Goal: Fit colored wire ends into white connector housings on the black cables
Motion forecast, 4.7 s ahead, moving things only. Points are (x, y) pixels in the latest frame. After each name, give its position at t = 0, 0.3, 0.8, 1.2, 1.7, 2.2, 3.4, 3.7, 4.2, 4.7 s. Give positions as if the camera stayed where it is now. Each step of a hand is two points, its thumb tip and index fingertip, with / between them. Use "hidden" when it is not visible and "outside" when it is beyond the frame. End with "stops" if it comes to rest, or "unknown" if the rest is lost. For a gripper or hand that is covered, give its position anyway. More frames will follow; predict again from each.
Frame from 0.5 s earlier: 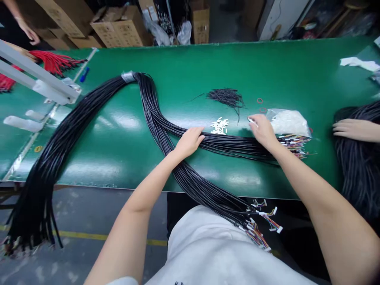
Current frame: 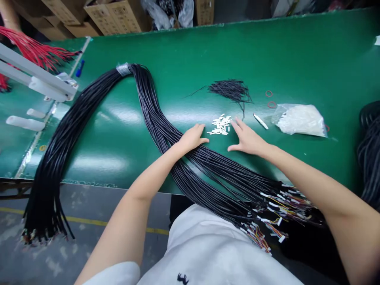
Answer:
handful of white connector housings: (221, 125) (211, 126) (208, 129) (229, 132) (240, 129) (252, 127) (308, 114) hidden hidden hidden
clear plastic bag of white connectors: (300, 120) (300, 120) (300, 120) (300, 120) (300, 120) (300, 120) (312, 115) (309, 104) (303, 84) (206, 112)
left hand: (207, 140)/(205, 130) (210, 129)/(211, 125) (205, 128)/(208, 124) (225, 124)/(225, 121) (236, 116)/(246, 119) (244, 117)/(252, 114) (296, 104)/(300, 101) (312, 92)/(308, 96) (299, 55)/(303, 61) (197, 96)/(201, 95)
right hand: (226, 149)/(229, 125) (206, 136)/(205, 123) (212, 132)/(212, 131) (222, 120)/(224, 124) (238, 109)/(235, 112) (260, 111)/(252, 117) (306, 102)/(312, 103) (346, 76)/(328, 86) (351, 89)/(336, 95) (236, 142)/(233, 137)

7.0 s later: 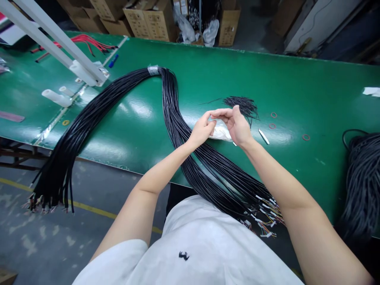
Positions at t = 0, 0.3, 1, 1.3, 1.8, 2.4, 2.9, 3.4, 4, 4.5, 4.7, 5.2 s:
clear plastic bag of white connectors: (221, 131) (220, 131) (219, 129) (218, 128) (227, 139) (227, 141) (240, 139) (238, 144) (243, 158) (226, 148) (231, 150) (232, 151)
red rubber band: (306, 137) (306, 137) (306, 137) (306, 137) (306, 137) (306, 137) (306, 137) (306, 137) (306, 137) (303, 137) (283, 141) (246, 138)
left hand: (215, 122)/(220, 116) (212, 122)/(216, 118) (213, 115)/(217, 112) (223, 140)/(220, 119) (239, 135)/(232, 133) (240, 120)/(232, 123) (240, 115)/(237, 126) (237, 118)/(237, 125) (239, 148)/(239, 143) (230, 143)/(224, 143) (235, 143)/(231, 142) (240, 143)/(236, 143)
right hand: (239, 100)/(216, 119) (234, 133)/(238, 136) (221, 137)/(224, 121) (226, 126)/(219, 123) (223, 146)/(229, 129) (220, 152)/(230, 131) (240, 142)/(234, 127) (237, 158)/(243, 140) (243, 143)/(234, 151) (303, 135)/(305, 136) (282, 138)/(286, 138) (252, 138)/(246, 135)

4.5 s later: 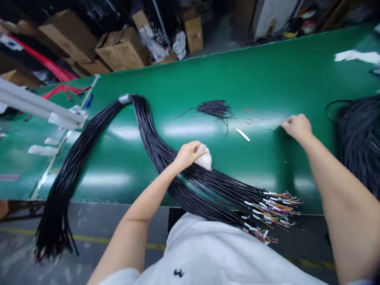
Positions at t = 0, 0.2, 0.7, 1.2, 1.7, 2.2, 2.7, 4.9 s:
clear plastic bag of white connectors: (204, 158) (210, 159) (212, 159) (212, 159) (214, 161) (213, 160) (211, 161) (220, 163)
red rubber band: (283, 125) (261, 135) (218, 145) hidden hidden hidden hidden hidden
left hand: (206, 152)/(200, 154) (213, 150)/(208, 151) (217, 149)/(213, 150) (215, 151)/(213, 151) (221, 151)/(218, 149) (217, 149)/(216, 150) (214, 153)/(213, 151) (222, 144)/(218, 146)
right hand: (282, 122)/(284, 124) (261, 132)/(264, 131) (223, 144)/(219, 141) (209, 128)/(211, 129) (214, 143)/(216, 141) (219, 143)/(216, 136) (213, 151)/(205, 140) unknown

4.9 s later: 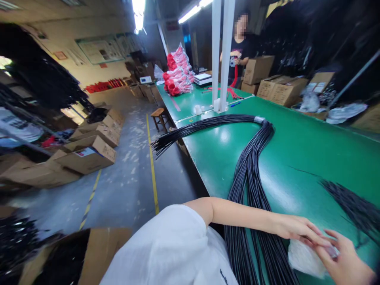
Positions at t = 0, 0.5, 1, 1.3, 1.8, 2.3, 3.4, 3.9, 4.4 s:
clear plastic bag of white connectors: (308, 257) (312, 262) (317, 267) (311, 260) (317, 273) (323, 284) outside outside outside

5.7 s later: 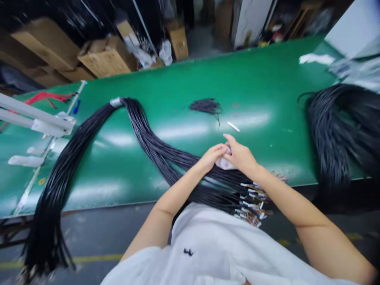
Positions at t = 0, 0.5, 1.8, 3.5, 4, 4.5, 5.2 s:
bundle of black cables with colored wire ends: (146, 138) (146, 138) (146, 138) (158, 120) (159, 143) stops
round wooden stool: hidden hidden hidden hidden (208, 221) (215, 218) (223, 224)
left hand: (231, 148)/(226, 153) (227, 156)/(225, 156) (212, 164)/(213, 155) (202, 167)/(204, 167) (175, 209)/(176, 207) (196, 216)/(197, 216) (198, 220)/(199, 217)
right hand: (224, 152)/(222, 136) (234, 152)/(229, 142) (234, 155)/(234, 152) unknown

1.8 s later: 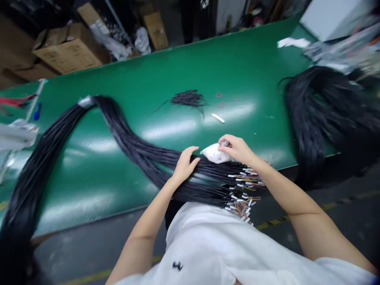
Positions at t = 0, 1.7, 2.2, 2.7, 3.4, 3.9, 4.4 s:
bundle of black cables with colored wire ends: (126, 138) (136, 117) (139, 144) stops
round wooden stool: hidden hidden (202, 215) (209, 211) (218, 214) (213, 217) (272, 222)
left hand: (198, 159)/(198, 149) (189, 163)/(192, 163) (166, 209)/(167, 207) (190, 212)/(192, 211) (193, 215)/(194, 212) (193, 218)/(189, 209) (252, 217)/(247, 205)

